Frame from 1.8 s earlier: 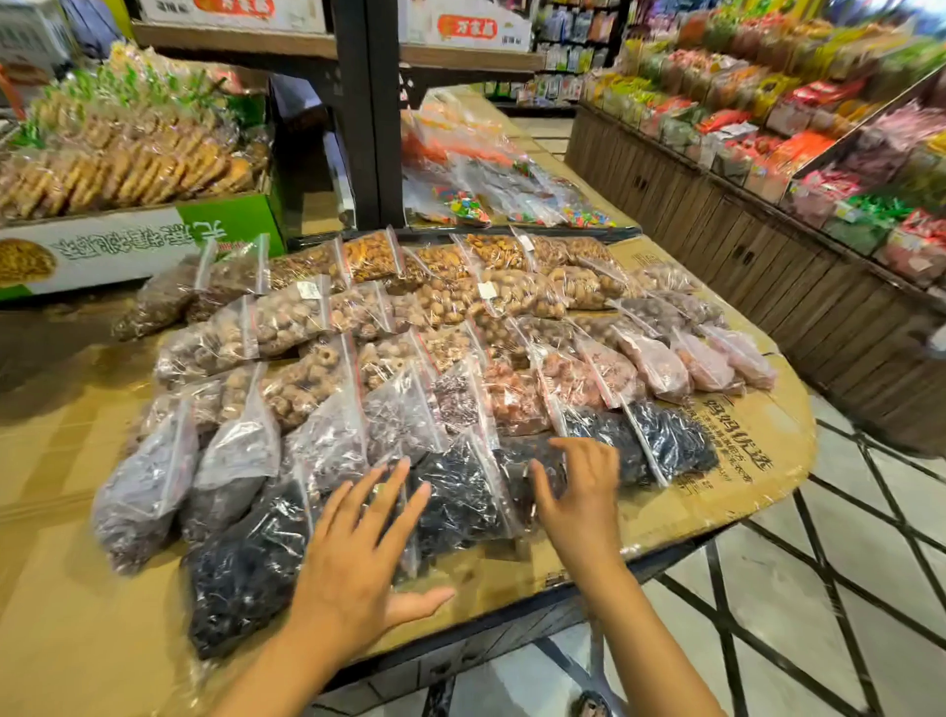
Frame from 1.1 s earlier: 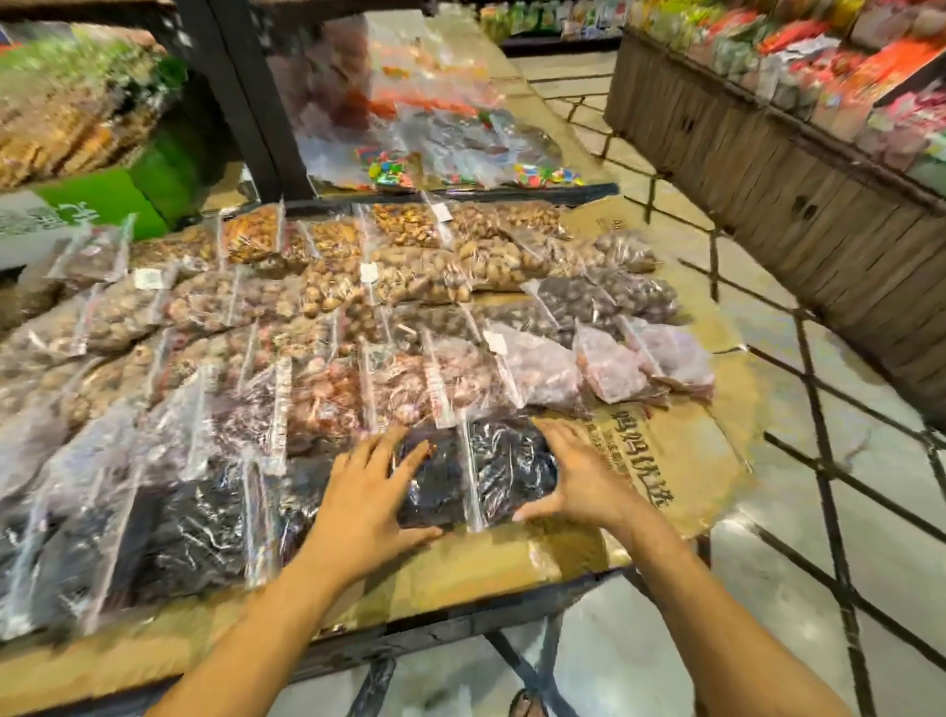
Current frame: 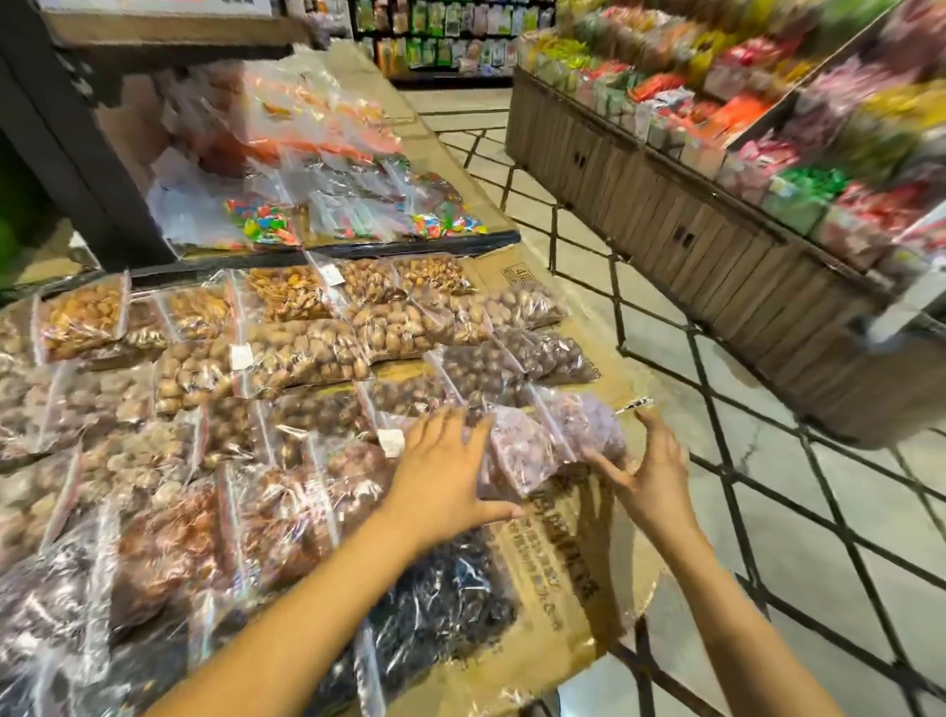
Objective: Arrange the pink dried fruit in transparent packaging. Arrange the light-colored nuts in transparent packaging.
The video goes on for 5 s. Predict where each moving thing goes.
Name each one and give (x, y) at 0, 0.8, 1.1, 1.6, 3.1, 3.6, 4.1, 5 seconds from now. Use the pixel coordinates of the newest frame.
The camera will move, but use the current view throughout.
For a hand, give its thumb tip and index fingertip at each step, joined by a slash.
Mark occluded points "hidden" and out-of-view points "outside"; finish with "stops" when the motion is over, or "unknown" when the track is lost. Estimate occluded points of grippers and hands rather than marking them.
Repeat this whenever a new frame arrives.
bag of pale pink dried fruit: (582, 424) (562, 418) (552, 423) (572, 414) stops
bag of pale pink dried fruit: (522, 448) (509, 432) stops
left hand: (527, 503)/(491, 398) (536, 459)/(496, 382) (524, 469)/(464, 372) (457, 515)/(403, 412) (309, 562)/(276, 450) (10, 647)/outside outside outside
right hand: (584, 457)/(635, 416) (572, 443)/(571, 388) (587, 457)/(563, 373) (484, 496)/(447, 392) (350, 543)/(357, 427) (212, 572)/(256, 456) outside outside

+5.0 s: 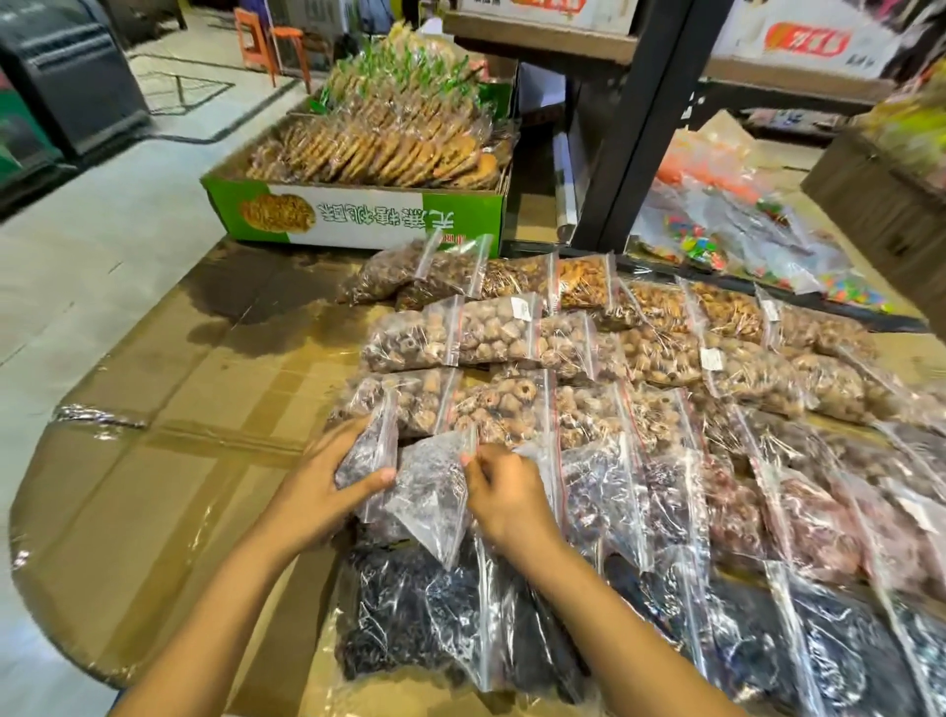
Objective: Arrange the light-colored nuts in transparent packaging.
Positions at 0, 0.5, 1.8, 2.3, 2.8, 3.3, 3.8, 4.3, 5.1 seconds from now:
bag of light-colored nuts: (392, 399) (392, 399) (392, 399) (392, 399) (410, 394) (417, 381) (442, 398) (444, 392) (415, 395)
bag of light-colored nuts: (498, 409) (498, 409) (498, 409) (498, 409) (493, 407) (494, 403) (513, 397) stops
left hand: (393, 471)/(373, 407) (391, 449)/(380, 398) (633, 540)/(604, 442) (431, 365)/(383, 334) (413, 411)/(402, 378) (417, 374)/(409, 360) (432, 389)/(442, 373) (430, 375)/(445, 358) (423, 338)/(406, 311)
right hand: (464, 453)/(472, 483) (514, 459)/(524, 436) (693, 505)/(697, 510) (582, 436)/(610, 416) (508, 386)/(527, 404) (516, 366)/(528, 391) (534, 365)/(543, 378) (533, 381)/(538, 391) (515, 311)/(525, 320)

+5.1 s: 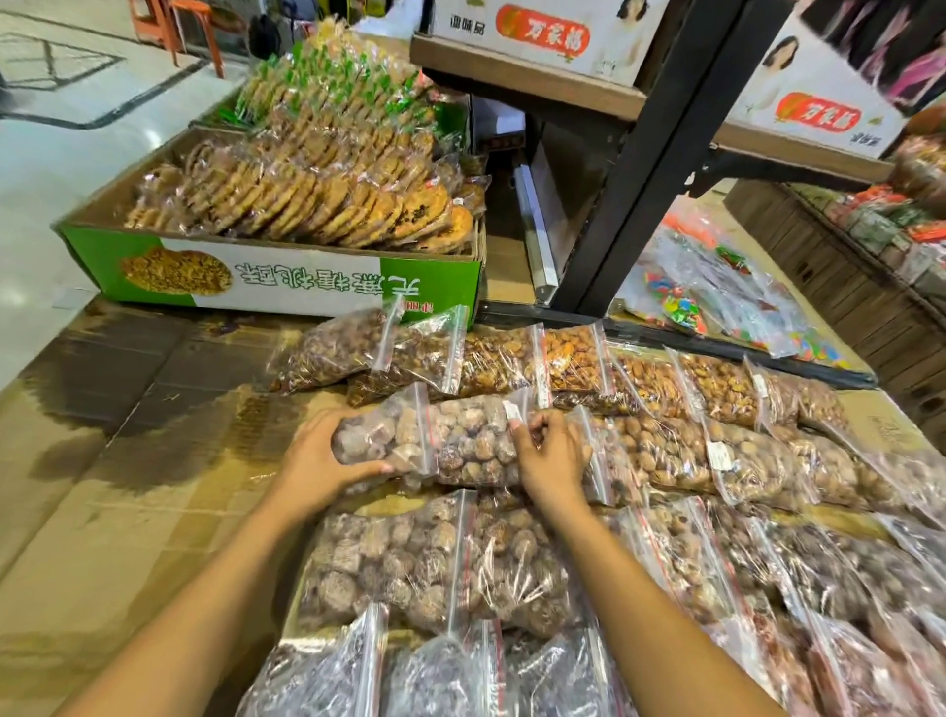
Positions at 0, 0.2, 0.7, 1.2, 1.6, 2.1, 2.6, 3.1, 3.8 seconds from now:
bag of light-colored nuts: (384, 435) (381, 429) (397, 431) (406, 443) (424, 433) (388, 454) stops
labelled bag of light-colored nuts: (476, 438) (470, 440) (478, 438) (489, 441) stops
left hand: (394, 466)/(366, 415) (393, 453)/(367, 428) (404, 474)/(389, 396) (409, 488)/(393, 404) (446, 453)/(414, 401) (639, 605)/(640, 501) (767, 642)/(700, 534) outside/(872, 599) outside/(882, 680)
right hand: (510, 419)/(522, 431) (515, 422)/(519, 427) (519, 429)/(526, 413) (535, 429)/(535, 415) (652, 515)/(665, 516) (665, 562)/(676, 580) (807, 618)/(815, 588) outside outside

